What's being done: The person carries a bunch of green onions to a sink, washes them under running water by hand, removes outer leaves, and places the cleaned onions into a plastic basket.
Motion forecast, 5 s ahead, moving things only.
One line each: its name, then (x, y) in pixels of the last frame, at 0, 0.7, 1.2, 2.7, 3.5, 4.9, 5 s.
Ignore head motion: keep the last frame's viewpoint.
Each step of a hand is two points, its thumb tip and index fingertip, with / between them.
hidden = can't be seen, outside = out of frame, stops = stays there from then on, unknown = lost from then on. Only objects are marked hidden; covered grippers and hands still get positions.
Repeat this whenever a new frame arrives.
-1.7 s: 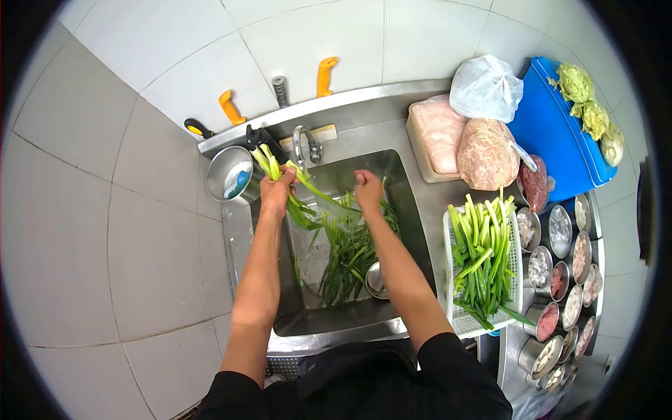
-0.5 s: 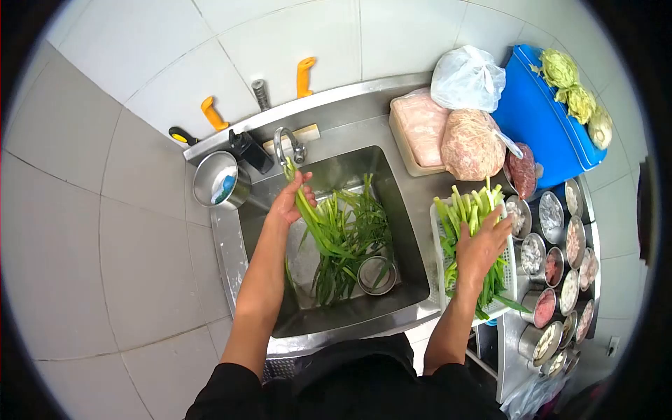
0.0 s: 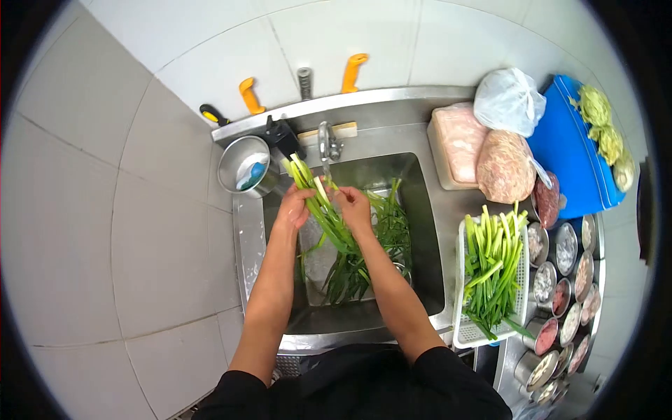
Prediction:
bunch of green onions: (319, 207) (320, 200) (323, 202) (335, 205) (343, 214) (269, 184) (269, 185)
single green onion: (330, 202) (488, 225) hidden hidden hidden hidden hidden
left hand: (316, 190)/(316, 174) (320, 190)/(317, 175) (323, 185)/(321, 175) (346, 185)/(345, 175) (339, 203)/(343, 184) (267, 163)/(263, 157) (265, 165)/(259, 158)
right hand: (337, 192)/(337, 189) (474, 221)/(481, 214) (339, 196)/(337, 190) (409, 209)/(411, 204) (374, 228)/(372, 220) (348, 202)/(344, 206) (362, 198)/(358, 200)

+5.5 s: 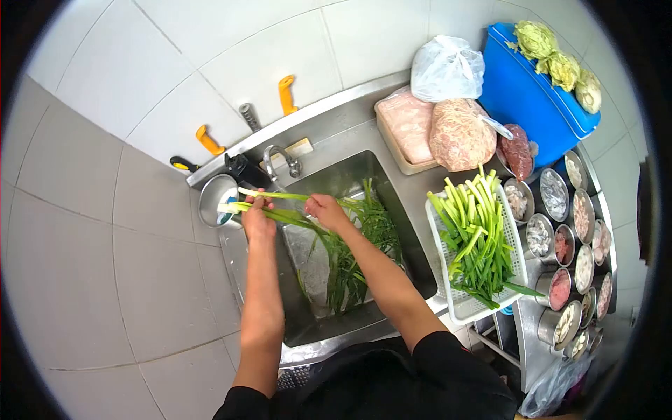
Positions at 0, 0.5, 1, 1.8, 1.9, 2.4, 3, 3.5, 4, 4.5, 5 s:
bunch of green onions: (275, 214) (316, 221) (315, 202) (288, 211) (300, 211) (324, 197) hidden hidden hidden hidden hidden
bunch of green onions: hidden hidden hidden hidden hidden hidden hidden (332, 241) (336, 234) (324, 239) (281, 250)
single green onion: (279, 195) (326, 195) hidden hidden hidden hidden hidden hidden hidden hidden hidden
left hand: (260, 196)/(253, 192) (309, 201)/(308, 189) (306, 200)/(324, 183) (254, 192)/(261, 190) (262, 194)/(268, 194) (301, 181)/(314, 183) (307, 275)/(303, 277) (323, 225)/(315, 225) (337, 221)/(320, 225) (322, 223)/(322, 222) (273, 231)/(274, 222)
right hand: (309, 205)/(309, 208) (334, 209)/(336, 198) (339, 218)/(341, 209) (327, 220)/(325, 226) (339, 210)/(338, 215) (335, 215)/(341, 195) (395, 289)/(396, 268) (388, 308)/(389, 299) (390, 307)/(391, 301) (375, 290)/(375, 283) (284, 173)/(280, 177)

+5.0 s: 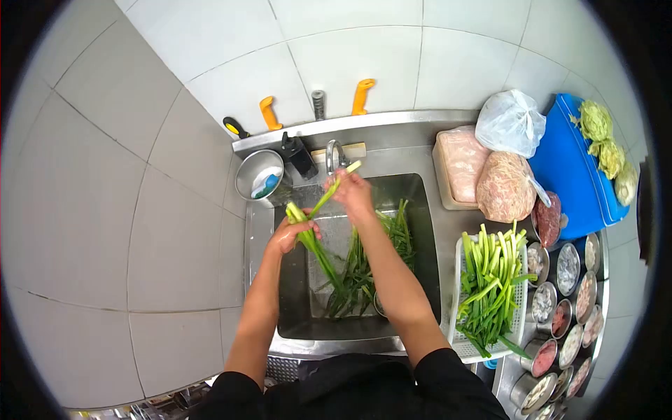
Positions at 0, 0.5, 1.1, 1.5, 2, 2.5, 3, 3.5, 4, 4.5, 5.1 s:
bunch of green onions: (313, 244) (340, 228) (319, 205) (273, 188) (293, 187) (285, 187) (291, 192) (265, 171) (329, 213) (354, 221) (324, 198)
single green onion: (332, 189) (491, 223) hidden hidden hidden hidden hidden hidden hidden hidden hidden
left hand: (312, 223)/(314, 214) (336, 197)/(337, 197) (312, 178)/(313, 174) (248, 159)/(250, 156) (257, 149)/(260, 149) (251, 151)/(253, 148) (275, 164)/(275, 157) (230, 138)/(231, 133) (317, 178)/(320, 176) (339, 177)/(353, 181) (324, 177)/(320, 175)
right hand: (341, 171)/(335, 173) (482, 222)/(486, 218) (328, 206)/(329, 205) (342, 212)/(340, 221) (340, 211)/(339, 204) (341, 203)/(333, 200) (346, 193)/(342, 197) (347, 214)/(340, 219) (382, 213)/(389, 213) (494, 274)/(513, 261) (342, 211)/(338, 212)

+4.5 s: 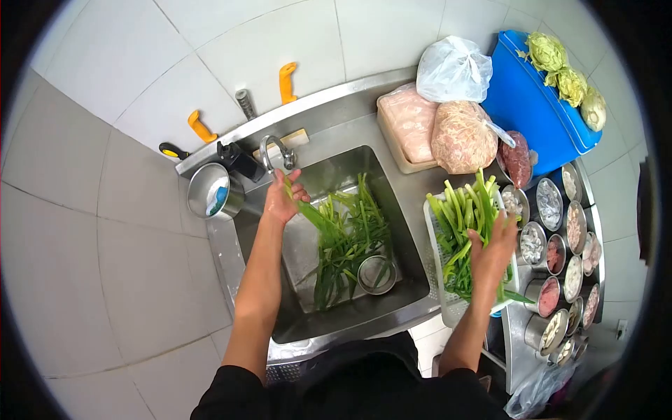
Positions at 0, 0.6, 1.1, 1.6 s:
bunch of green onions: (309, 212) (271, 198) (274, 193) (258, 187)
left hand: (281, 172)/(298, 172) (266, 177)/(262, 175) (261, 178)/(259, 175) (243, 179)/(244, 178)
right hand: (470, 232)/(487, 214) (294, 206)/(291, 207) (304, 211)/(303, 217) (340, 181)/(337, 182)

